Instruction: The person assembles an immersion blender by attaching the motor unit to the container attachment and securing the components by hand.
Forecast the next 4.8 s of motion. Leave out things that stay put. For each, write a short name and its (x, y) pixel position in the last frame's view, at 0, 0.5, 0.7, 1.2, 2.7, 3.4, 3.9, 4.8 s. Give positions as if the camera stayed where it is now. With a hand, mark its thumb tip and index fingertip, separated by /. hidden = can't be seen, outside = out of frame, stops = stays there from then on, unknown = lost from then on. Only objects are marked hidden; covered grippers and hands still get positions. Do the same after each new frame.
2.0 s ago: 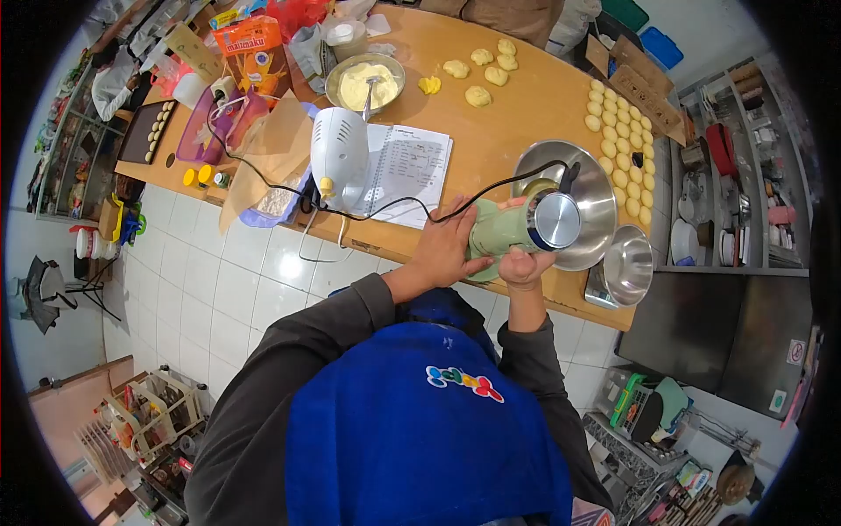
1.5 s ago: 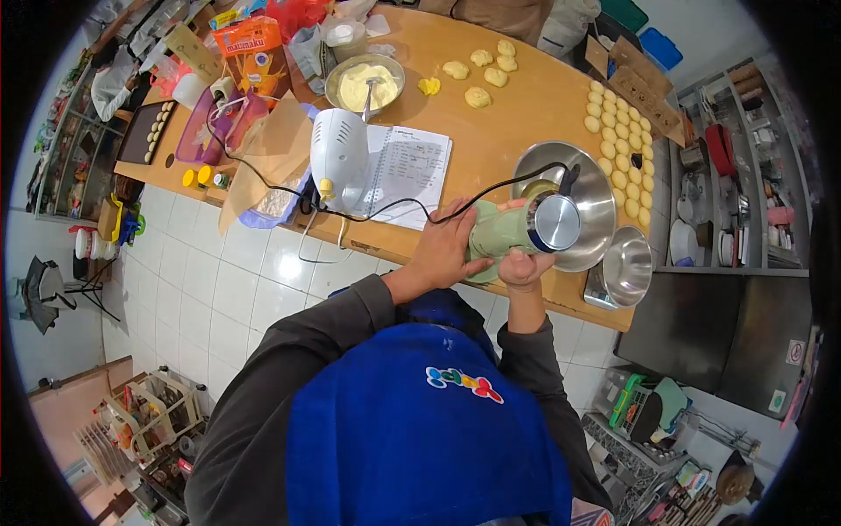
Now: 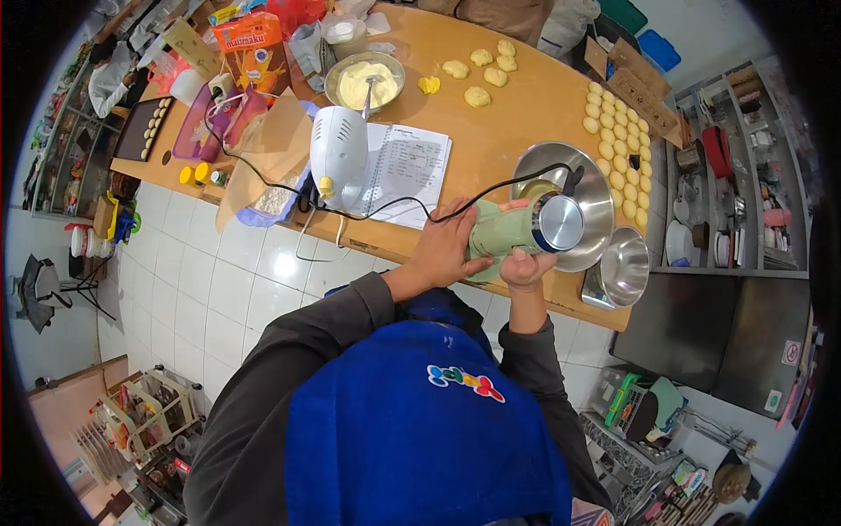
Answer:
right hand: (514, 246)/(532, 201) (514, 247)/(529, 203) (513, 247)/(530, 203) (515, 247)/(530, 204) (516, 249)/(533, 202) (515, 248)/(532, 201) (517, 249)/(532, 202) (508, 212)/(530, 188)

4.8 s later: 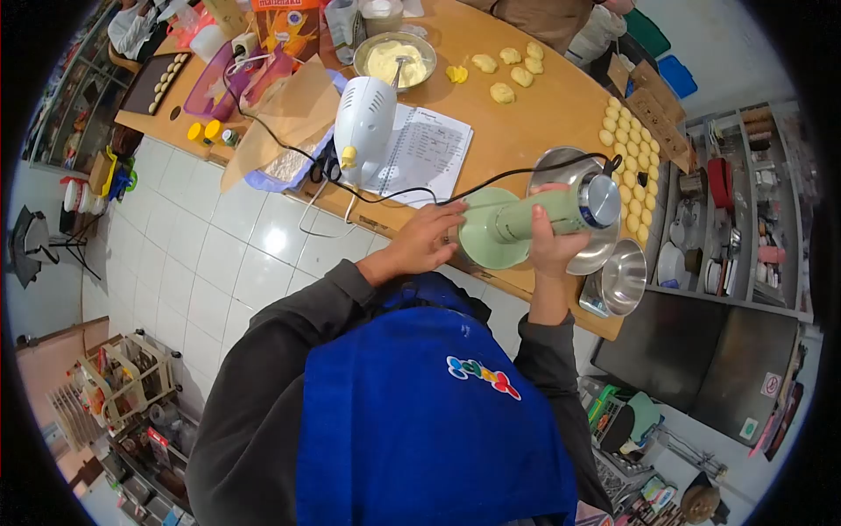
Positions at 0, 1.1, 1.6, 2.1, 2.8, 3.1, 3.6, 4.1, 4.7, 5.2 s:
green immersion blender with chopper container: (520, 221) (516, 203) (506, 204) (536, 198) (548, 187) (544, 195) (528, 202) (523, 210) (524, 222) (524, 224)
left hand: (451, 250)/(462, 216) (415, 245)/(412, 252) (417, 234)/(426, 241) (452, 181)/(458, 187) (431, 174)/(438, 187) (425, 197)/(429, 210) (403, 221)/(408, 227) (402, 228)/(401, 235) (401, 236)/(406, 242) (403, 236)/(407, 242)
right hand: (537, 206)/(560, 186) (615, 159)/(594, 152) (566, 155)/(578, 140) (528, 215)/(604, 153) (669, 214)/(668, 156) (687, 242)/(684, 168) (674, 236)/(665, 164) (666, 247)/(665, 173) (659, 256)/(659, 179) (649, 258)/(651, 179)

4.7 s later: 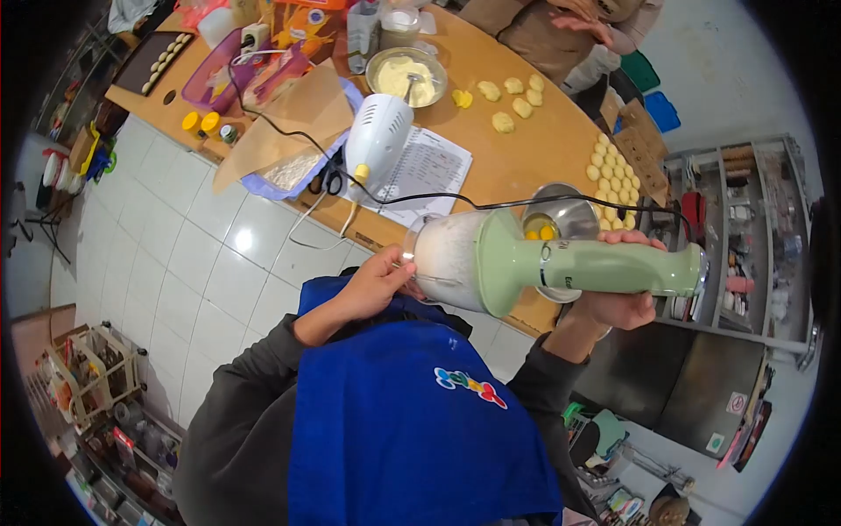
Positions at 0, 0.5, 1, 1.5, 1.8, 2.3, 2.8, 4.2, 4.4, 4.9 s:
green immersion blender with chopper container: (539, 264) (538, 266) (536, 265) (535, 265) (535, 268) (538, 270) (539, 264) (538, 257) (539, 230) (543, 212)
left hand: (413, 263)/(416, 269) (413, 263)/(416, 268) (415, 261)/(418, 265) (415, 262)/(417, 268) (415, 265)/(416, 270) (419, 264)/(420, 269) (417, 261)/(418, 267) (434, 223)/(451, 226) (432, 205)/(448, 209) (419, 196)/(429, 216)
right hand: (651, 302)/(658, 238) (644, 304)/(652, 239) (642, 297)/(652, 236) (645, 300)/(653, 239) (643, 301)/(650, 242) (645, 304)/(652, 244) (647, 296)/(651, 241) (594, 254)/(640, 219) (600, 224)/(632, 195) (664, 212)/(656, 180)

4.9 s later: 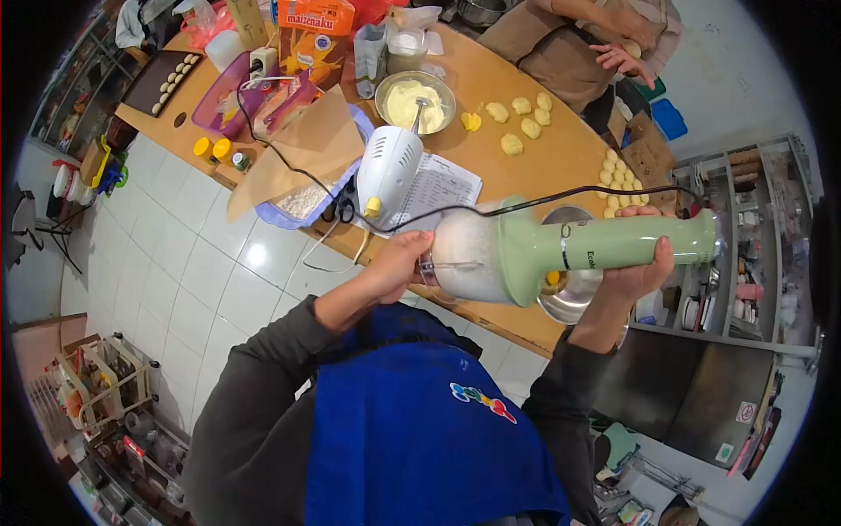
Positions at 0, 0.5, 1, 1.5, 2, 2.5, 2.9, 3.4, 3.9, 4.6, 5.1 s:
green immersion blender with chopper container: (549, 247) (539, 254) (536, 278) (520, 280) stops
left hand: (430, 230)/(439, 249) (433, 261)/(434, 280) (432, 269)/(444, 285) (458, 254)/(476, 265) (459, 249)/(468, 261) (463, 274)/(466, 265) (466, 295)/(472, 269) (465, 295)/(473, 273) stops
right hand: (667, 245)/(661, 211) (650, 240)/(636, 216) (639, 276)/(636, 236) (553, 292)/(585, 250) (553, 286)/(577, 254) (559, 300)/(579, 259) (557, 298)/(579, 255) (554, 300)/(579, 265) (560, 301)/(577, 267) stops

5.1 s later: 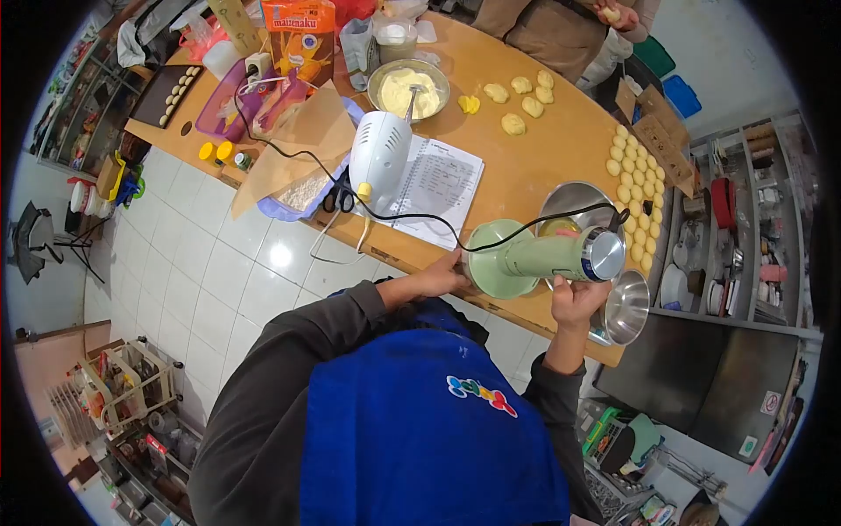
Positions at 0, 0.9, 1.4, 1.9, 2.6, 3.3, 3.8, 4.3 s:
left hand: (468, 283)/(474, 260) (472, 284)/(476, 257) (470, 284)/(471, 258) (473, 284)/(475, 259) (475, 283)/(478, 256) (471, 286)/(480, 253) (484, 253)/(485, 231) (487, 249)/(481, 223)
right hand: (560, 278)/(575, 237) (556, 273)/(580, 236) (555, 271)/(576, 238) (556, 270)/(576, 236) (557, 272)/(575, 237) (552, 271)/(580, 232) (527, 257)/(555, 238) (507, 258)/(537, 242)

